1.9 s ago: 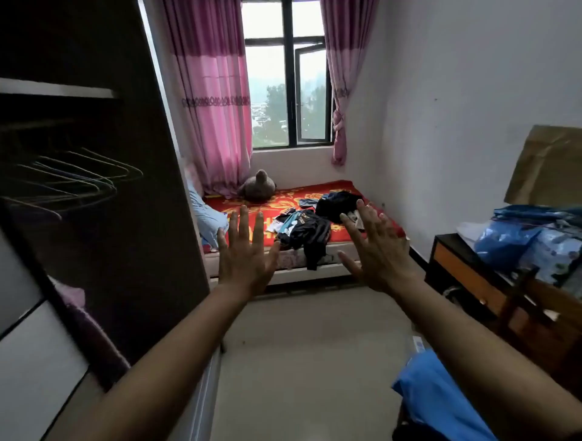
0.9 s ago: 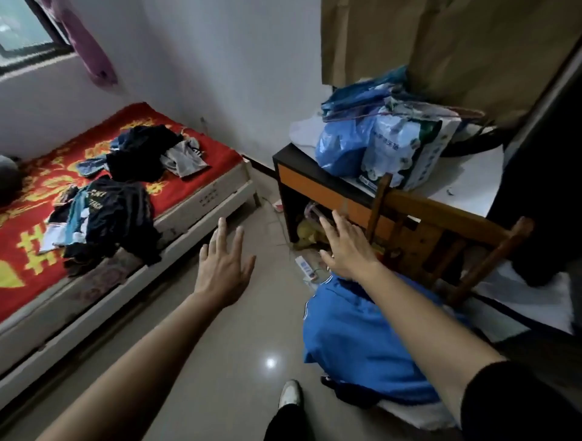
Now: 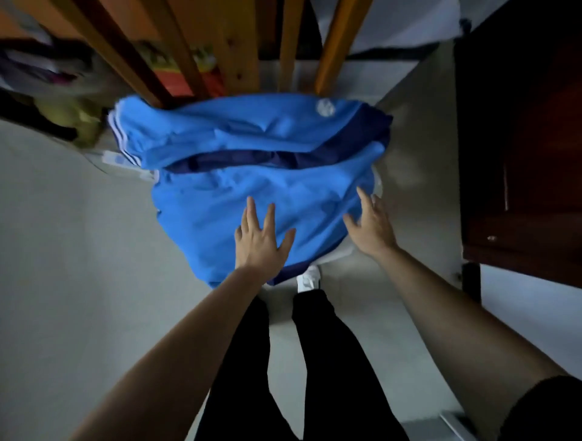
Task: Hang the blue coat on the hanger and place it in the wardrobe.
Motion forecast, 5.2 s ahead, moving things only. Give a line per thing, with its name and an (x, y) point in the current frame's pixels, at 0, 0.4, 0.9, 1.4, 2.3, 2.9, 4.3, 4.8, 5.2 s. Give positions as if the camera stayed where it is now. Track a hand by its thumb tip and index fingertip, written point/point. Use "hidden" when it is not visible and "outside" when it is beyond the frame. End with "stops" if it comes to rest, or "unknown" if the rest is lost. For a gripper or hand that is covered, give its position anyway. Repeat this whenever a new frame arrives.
blue coat with navy sleeves: (259, 173) (262, 173) (238, 173) (239, 178) outside hidden hidden hidden hidden
left hand: (292, 231)/(269, 205) (296, 211)/(292, 209) (194, 212)/(194, 207) (270, 230)/(258, 227) outside unknown
right hand: (345, 215)/(362, 189) (345, 189)/(344, 193) (335, 169)/(342, 145) (311, 188)/(318, 171) (27, 30)/outside unknown

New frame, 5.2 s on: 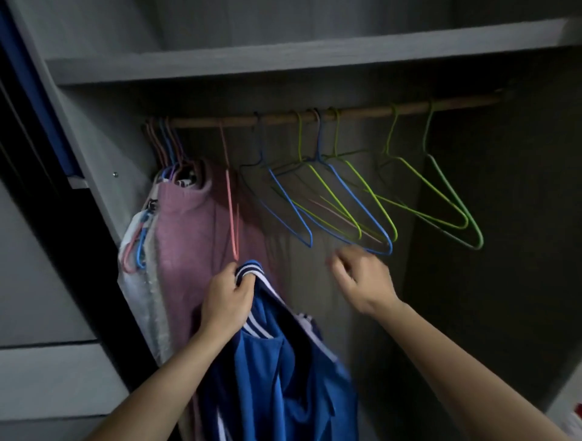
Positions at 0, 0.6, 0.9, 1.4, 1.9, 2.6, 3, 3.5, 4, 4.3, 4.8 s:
blue coat with navy sleeves: (282, 368) (246, 369) (260, 374) (292, 423) outside (301, 403) (297, 426) (308, 430) (289, 418) (273, 430) outside
lime green wire hanger: (355, 189) (345, 186) (351, 170) (399, 315) (422, 390) (400, 415) outside (395, 412) (389, 428) (368, 423) (341, 403)
left hand: (246, 272)/(246, 283) (260, 283)/(255, 288) (256, 285)/(251, 290) (300, 311)/(294, 304) (297, 325)/(281, 312) (295, 335)/(295, 309) (300, 309)/(309, 299) (279, 316)/(273, 316) (284, 299)/(290, 293) (293, 301)/(303, 298) (292, 317)/(296, 300)
right hand: (331, 259)/(335, 268) (365, 198)/(369, 209) (377, 181)/(375, 191) (397, 296)/(404, 307) (443, 371)/(446, 399) (408, 360)/(401, 393) (363, 388)/(372, 431) (406, 352)/(396, 386) (381, 374)/(394, 417) (359, 362)/(364, 393) (333, 350)/(335, 386)

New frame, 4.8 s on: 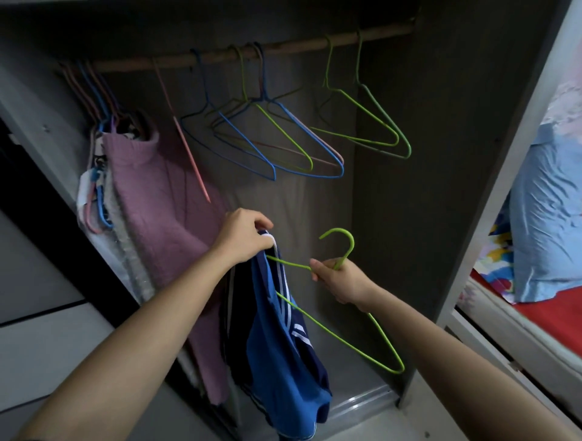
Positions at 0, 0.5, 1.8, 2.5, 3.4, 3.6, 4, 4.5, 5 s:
blue coat with navy sleeves: (275, 341) (282, 328) (284, 332) (308, 318) (316, 308) (325, 313) (331, 314) (349, 310) (354, 296)
lime green wire hanger: (323, 291) (325, 256) (323, 234) (309, 236) (321, 231) (328, 228) (339, 218) (341, 214) (364, 205)
left hand: (270, 239)/(271, 226) (273, 238)/(264, 247) (272, 242)/(276, 213) (239, 228)/(256, 221) (276, 247)/(283, 235) (288, 240)/(293, 233) (287, 214)/(288, 206) (291, 190)/(296, 189) (321, 201)/(300, 213)
right hand: (309, 257)/(316, 281) (319, 227)/(334, 219) (341, 281)/(333, 277) (391, 268)/(391, 273) (349, 236)/(359, 243) (340, 229)/(349, 245) (370, 211)/(391, 225) (370, 208)/(390, 223) (406, 196)/(426, 214)

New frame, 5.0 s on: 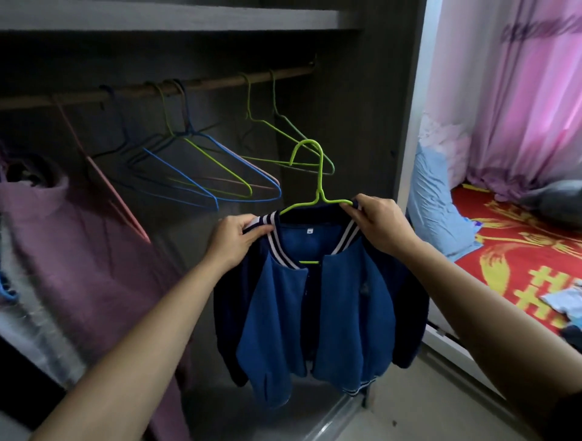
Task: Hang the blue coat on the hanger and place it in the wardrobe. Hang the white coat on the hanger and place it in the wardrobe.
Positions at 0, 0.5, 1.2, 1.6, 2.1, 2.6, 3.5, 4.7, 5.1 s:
blue coat with navy sleeves: (318, 305) (343, 316) (389, 291) (387, 232) (351, 184) (311, 187) (313, 210) hidden hidden
lime green wire hanger: (316, 216) (347, 201) (376, 188) (360, 146) (319, 88) (297, 99) (277, 104) hidden hidden
pale green wire hanger: (296, 144) (296, 144) (296, 144) (285, 150) (291, 132) (282, 141) (282, 141) hidden hidden
lime green wire hanger: (273, 145) (273, 145) (273, 145) (262, 141) (276, 147) (264, 149) (249, 139) hidden hidden
left hand: (272, 222)/(252, 237) (304, 185)/(286, 209) (336, 164)/(336, 151) (306, 144)/(294, 150) (266, 112)/(250, 73) (258, 120)/(249, 77) (282, 172)/(277, 151) unknown
right hand: (344, 205)/(362, 217) (373, 196)/(379, 196) (390, 187)/(394, 190) (363, 144)/(370, 153) (331, 89)/(329, 92) (301, 110)/(304, 112) (327, 187)/(339, 174) unknown

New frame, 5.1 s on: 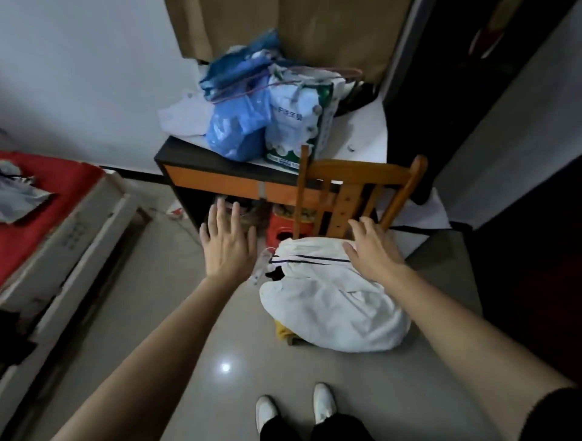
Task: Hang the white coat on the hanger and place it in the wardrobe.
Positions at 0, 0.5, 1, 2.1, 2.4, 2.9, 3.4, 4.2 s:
white coat with navy collar: (332, 296) (332, 296) (325, 293) (330, 275) (329, 281) (323, 288) (318, 279) (326, 285)
left hand: (252, 228)/(234, 205) (348, 286)/(337, 266) (354, 348)/(348, 323) (286, 281)/(280, 287) (289, 293)/(281, 293) (379, 349)/(359, 338) (357, 326)/(350, 328) (300, 270)/(305, 271)
right hand: (344, 241)/(352, 220) (410, 322)/(419, 308) (391, 334)/(390, 340) (357, 318)/(357, 319) (393, 327)/(407, 316) (397, 309)/(395, 307) (381, 296)/(379, 300) (367, 259)/(363, 271)

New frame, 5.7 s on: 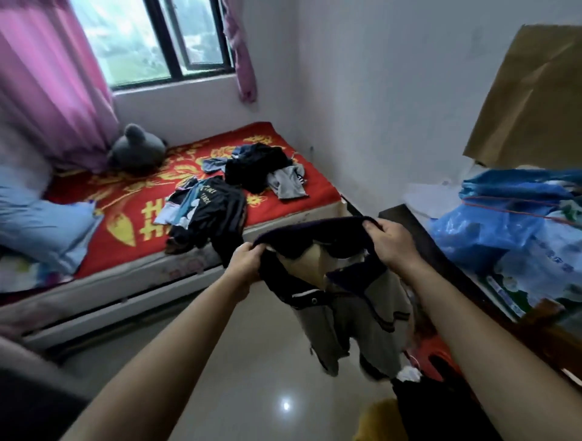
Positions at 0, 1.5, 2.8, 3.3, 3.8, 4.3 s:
white coat with navy collar: (341, 296) outside outside outside outside outside
left hand: (264, 245)/(267, 251) outside outside outside outside outside
right hand: (364, 222)/(364, 239) outside outside outside outside outside

